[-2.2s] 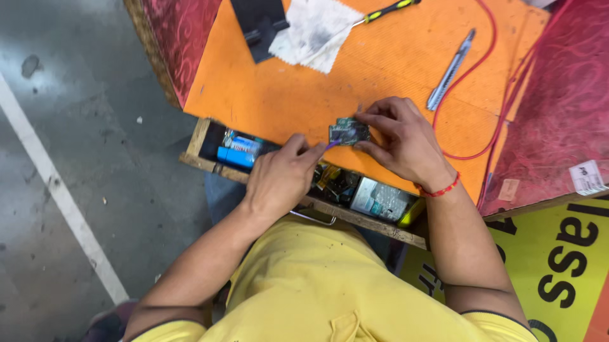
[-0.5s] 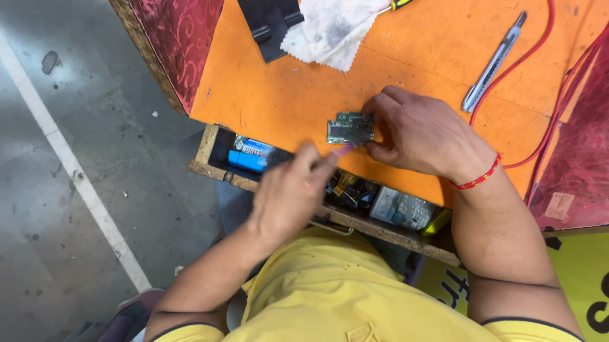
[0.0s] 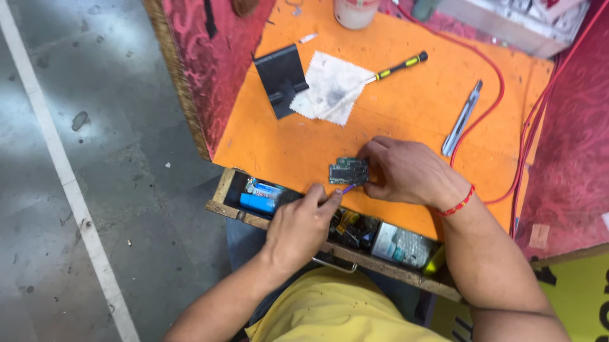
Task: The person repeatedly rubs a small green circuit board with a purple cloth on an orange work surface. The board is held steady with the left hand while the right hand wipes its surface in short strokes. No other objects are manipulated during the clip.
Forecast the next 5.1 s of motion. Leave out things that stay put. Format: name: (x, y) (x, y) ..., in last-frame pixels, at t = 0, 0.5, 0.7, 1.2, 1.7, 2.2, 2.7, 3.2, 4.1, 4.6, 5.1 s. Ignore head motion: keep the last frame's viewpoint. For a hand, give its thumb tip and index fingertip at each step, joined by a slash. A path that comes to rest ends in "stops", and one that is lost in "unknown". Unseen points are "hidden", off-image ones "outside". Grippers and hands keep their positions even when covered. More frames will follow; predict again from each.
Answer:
purple toothbrush: (343, 191) (335, 189) (340, 191) (333, 189) (329, 182) (328, 182) (330, 184) (339, 192) (336, 193) (376, 190) (375, 193)
left hand: (324, 201)/(338, 188) (328, 198)/(330, 188) (324, 202)/(337, 186) (325, 202)/(326, 190) (319, 197)/(328, 183) (312, 200)/(323, 183) (311, 198)/(328, 180) (319, 202)/(335, 187) (331, 202)/(340, 194) (335, 186)/(324, 147) (351, 193)/(336, 170)
right hand: (368, 187)/(363, 163) (367, 188)/(360, 162) (367, 189)/(360, 164) (366, 187)/(357, 161) (367, 188)/(359, 164) (367, 189)/(357, 163) (361, 188)/(361, 159) (359, 190)/(362, 160) (362, 194)/(371, 169) (381, 215)/(380, 189) (386, 226)/(373, 191)

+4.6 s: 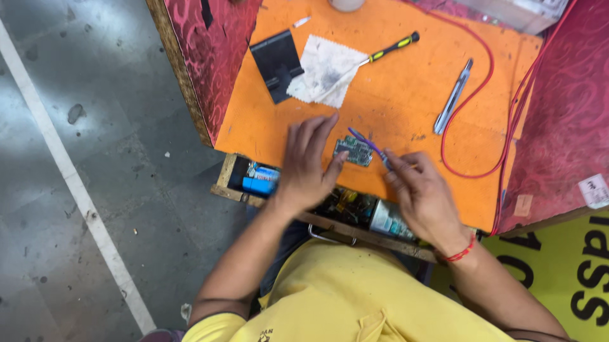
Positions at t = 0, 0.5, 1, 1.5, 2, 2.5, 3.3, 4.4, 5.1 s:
small green circuit board: (354, 151) (363, 143) (359, 145) (358, 144) (359, 145) (361, 148) (357, 146) stops
purple toothbrush: (382, 155) (381, 158) (378, 152) (363, 155) (368, 161) (369, 164) (376, 146) (364, 155) (377, 145)
left hand: (345, 153)/(333, 116) (358, 161)/(343, 140) (349, 163)/(343, 152) (347, 168)/(346, 162) (344, 163)/(339, 140) (345, 163)/(339, 141) (342, 164)/(335, 143) (343, 166)/(333, 141) (340, 161)/(333, 141)
right hand: (388, 177)/(386, 154) (392, 188)/(379, 156) (387, 195)/(379, 156) (382, 185)/(363, 150) (383, 187)/(366, 155) (388, 193)/(369, 155) (387, 183)/(379, 148) (381, 187)/(365, 154) (395, 182)/(377, 147)

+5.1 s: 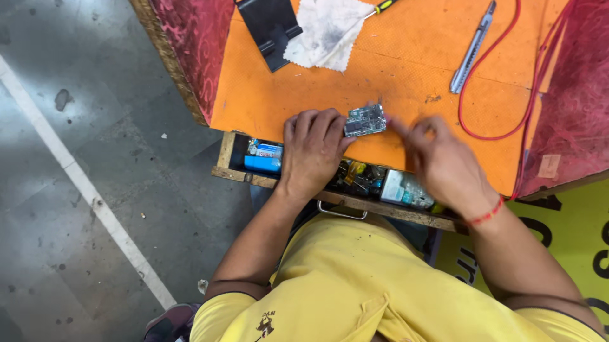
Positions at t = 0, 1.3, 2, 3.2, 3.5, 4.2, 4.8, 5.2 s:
purple toothbrush: (391, 122) (373, 116) (364, 136) (362, 143) (382, 124) (376, 123) (364, 142) (393, 119)
right hand: (412, 160)/(391, 124) (396, 159)/(378, 126) (390, 165)/(366, 136) (393, 171)/(368, 140) (391, 174)/(383, 126) (393, 164)/(379, 125) (389, 169)/(366, 134) (407, 157)/(394, 121)

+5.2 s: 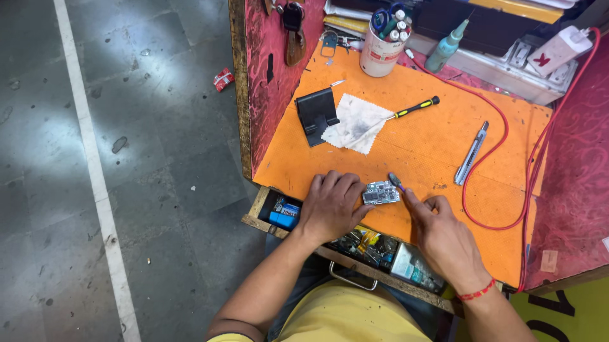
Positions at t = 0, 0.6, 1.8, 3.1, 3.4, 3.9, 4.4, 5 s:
purple toothbrush: (404, 192) (386, 208) (383, 203) (398, 190) (397, 195) (385, 202) (379, 203) (401, 192)
left hand: (371, 209)/(361, 188) (372, 207)/(360, 185) (369, 205)/(360, 188) (369, 206)/(361, 188) (367, 205)/(359, 188) (368, 206)/(360, 188) (369, 206)/(360, 188) (360, 198)/(362, 188)
right hand: (415, 225)/(406, 193) (408, 233)/(388, 203) (402, 225)/(384, 197) (412, 222)/(402, 194) (410, 234)/(400, 195) (404, 227)/(386, 198) (398, 226)/(382, 198) (415, 224)/(404, 195)

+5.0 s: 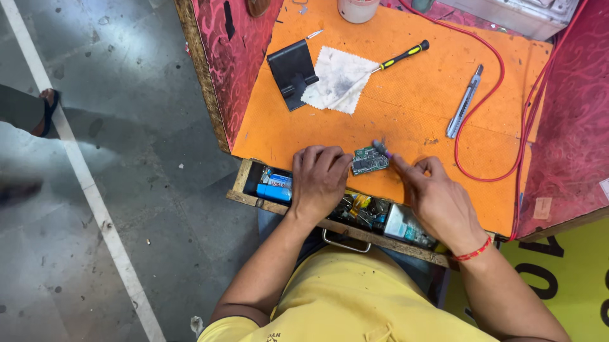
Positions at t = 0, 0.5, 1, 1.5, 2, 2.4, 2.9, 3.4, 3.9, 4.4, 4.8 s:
purple toothbrush: (392, 158) (390, 163) (391, 170) (380, 170) (380, 169) (388, 155) (390, 158) (387, 160) (383, 170) (386, 170) (386, 166)
left hand: (349, 168)/(350, 157) (357, 177)/(351, 156) stops
right hand: (408, 190)/(395, 161) (404, 204)/(392, 167) (405, 207)/(391, 169) (401, 201)/(383, 171) (397, 195)/(379, 164) (404, 189)/(390, 157) (403, 193)/(392, 160) (397, 200)/(389, 162) (399, 200)/(383, 168) (399, 203)/(387, 168) (404, 203)/(387, 165)

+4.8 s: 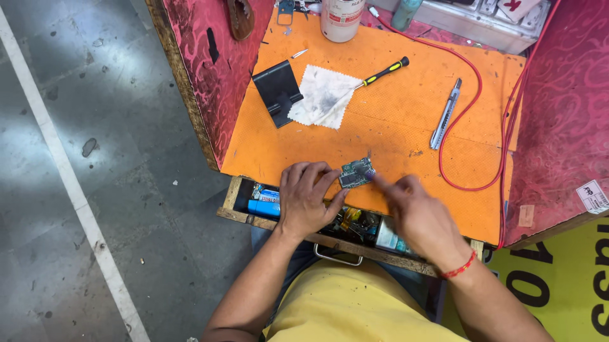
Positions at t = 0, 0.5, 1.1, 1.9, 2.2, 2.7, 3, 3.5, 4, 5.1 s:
purple toothbrush: (374, 178) (371, 178) (368, 183) (360, 186) (372, 174) (372, 175) (378, 171) (378, 168) (380, 168) (366, 183)
right hand: (393, 214)/(375, 177) (391, 214)/(374, 179) (386, 215)/(368, 179) (384, 213)/(362, 182) (391, 210)/(375, 174) (390, 207)/(372, 174) (396, 205)/(379, 170) (394, 205)/(380, 172) (397, 203)/(379, 166) (384, 214)/(366, 180)

